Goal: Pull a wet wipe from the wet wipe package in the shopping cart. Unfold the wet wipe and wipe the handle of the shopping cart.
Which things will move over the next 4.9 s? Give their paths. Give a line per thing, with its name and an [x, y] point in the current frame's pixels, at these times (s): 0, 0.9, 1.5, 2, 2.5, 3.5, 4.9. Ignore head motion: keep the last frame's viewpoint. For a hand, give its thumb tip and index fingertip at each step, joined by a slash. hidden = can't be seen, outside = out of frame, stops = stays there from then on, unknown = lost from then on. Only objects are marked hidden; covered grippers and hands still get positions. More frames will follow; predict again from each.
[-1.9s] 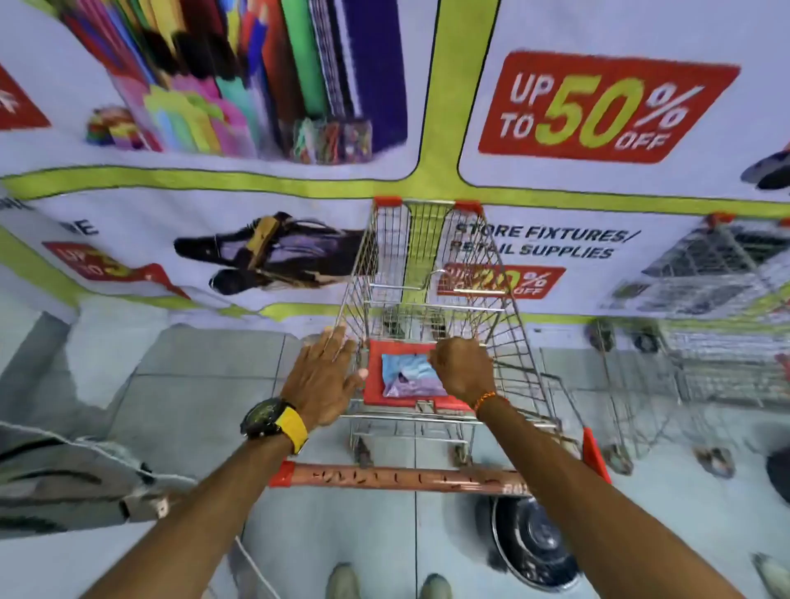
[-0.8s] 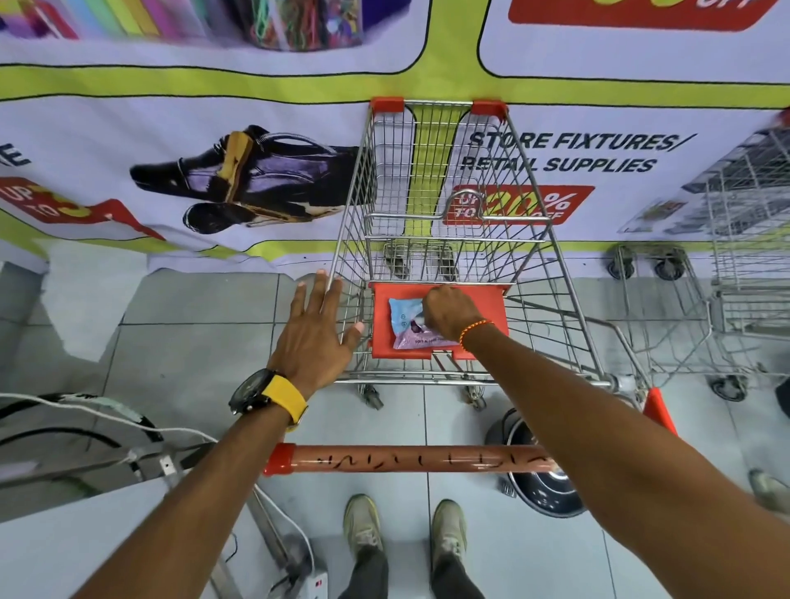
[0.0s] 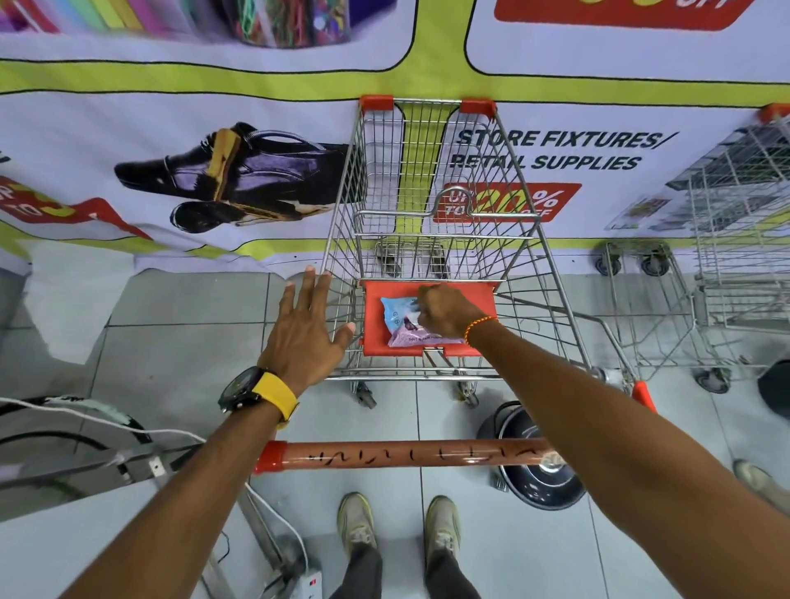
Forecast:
white wet wipe: hidden hidden [424, 304] [426, 306] [415, 317] [369, 358] [381, 351]
left hand: [351, 324]/[323, 271] [360, 335]/[332, 278] [360, 337]/[335, 282] [394, 311]/[393, 297] [367, 281]/[380, 293] [366, 352]/[342, 320] [333, 336]/[325, 337]
right hand: [423, 311]/[428, 308] [425, 315]/[426, 318] [434, 292]/[423, 291] [411, 295]/[439, 296] [424, 304]/[451, 309] [384, 382]/[391, 367] [431, 370]/[413, 366]

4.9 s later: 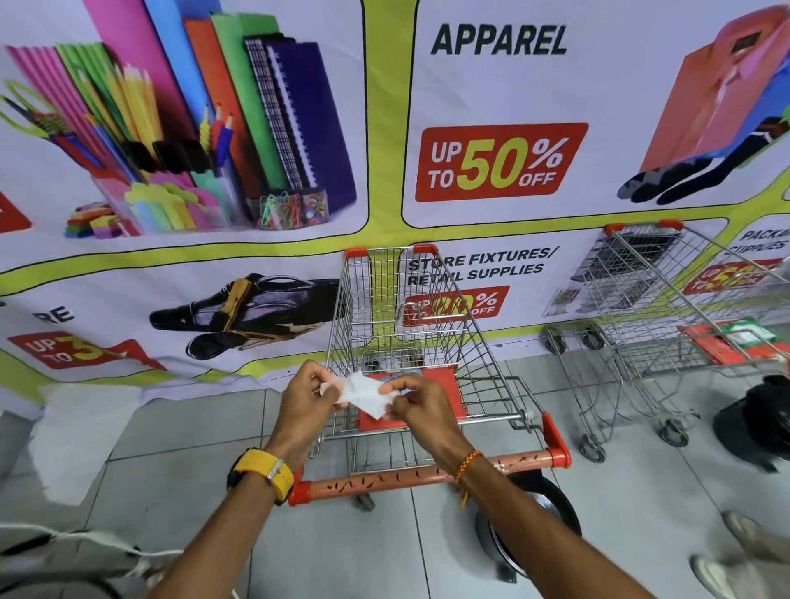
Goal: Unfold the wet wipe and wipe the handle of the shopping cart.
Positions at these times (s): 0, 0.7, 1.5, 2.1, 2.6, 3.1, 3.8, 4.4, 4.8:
white wet wipe: [363, 393] [378, 430] [384, 482] [381, 479] [414, 477] [406, 480] [411, 481] [424, 486] [470, 488]
left hand: [335, 388]/[332, 386] [340, 449]/[341, 418] [350, 511]/[340, 472] [279, 465]/[288, 453] [302, 430]/[306, 430] [293, 456]/[307, 431] [336, 445]/[336, 431] [361, 452]/[357, 440] [352, 445]/[355, 445]
right hand: [394, 403]/[381, 397] [441, 421]/[432, 422] [456, 503]/[456, 493] [334, 497]/[324, 476] [377, 493]/[368, 478] [364, 500]/[353, 475] [359, 494]/[352, 471] [380, 505]/[375, 478] [425, 499]/[418, 470]

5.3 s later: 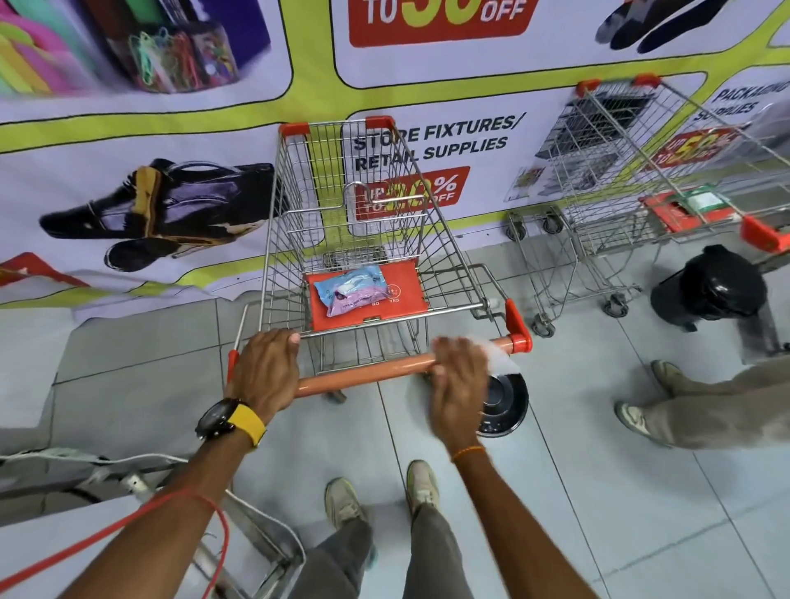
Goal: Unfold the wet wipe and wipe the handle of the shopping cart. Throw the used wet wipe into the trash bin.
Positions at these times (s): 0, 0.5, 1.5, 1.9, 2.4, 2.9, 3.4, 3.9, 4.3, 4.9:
white wet wipe: [484, 356] [475, 353] [493, 345] [375, 370] [517, 340] [543, 334] [622, 383] [645, 429] [655, 412] [627, 392]
left hand: [286, 336]/[289, 346] [291, 334]/[293, 346] [283, 334]/[286, 346] [282, 332]/[287, 341] [285, 331]/[287, 344] [347, 334]/[339, 329] [533, 349]/[514, 327] [541, 331]/[519, 303] [541, 326]/[516, 298] [540, 326]/[515, 297]
right hand: [441, 358]/[431, 337] [427, 361]/[414, 341] [458, 352]/[444, 343] [313, 397]/[304, 377] [497, 367]/[477, 343] [552, 339]/[549, 332] [638, 374]/[635, 374] [651, 421]/[645, 414] [650, 422]/[653, 414] [616, 405]/[610, 405]

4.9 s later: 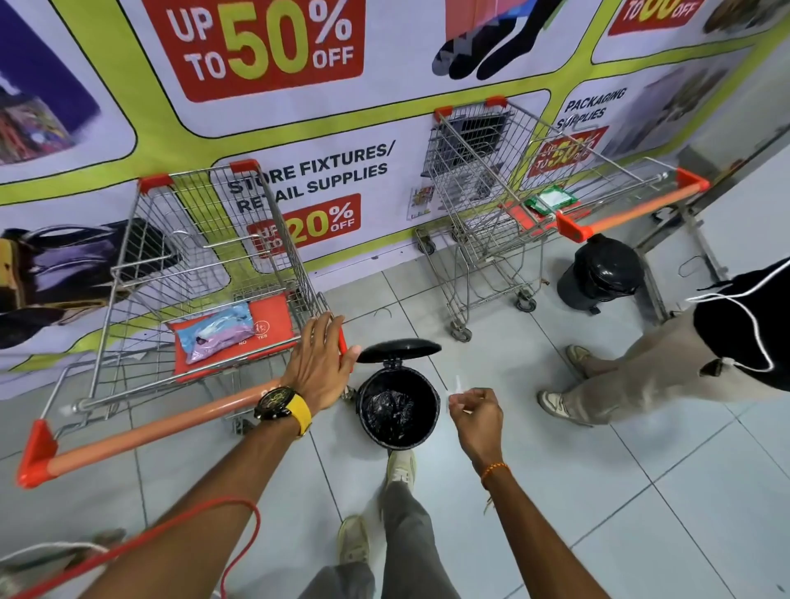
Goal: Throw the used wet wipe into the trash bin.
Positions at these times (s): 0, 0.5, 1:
white wet wipe: [457, 392] [419, 387] [403, 414]
right hand: [454, 404]/[449, 406] [443, 400]/[433, 385] [434, 379]/[430, 360]

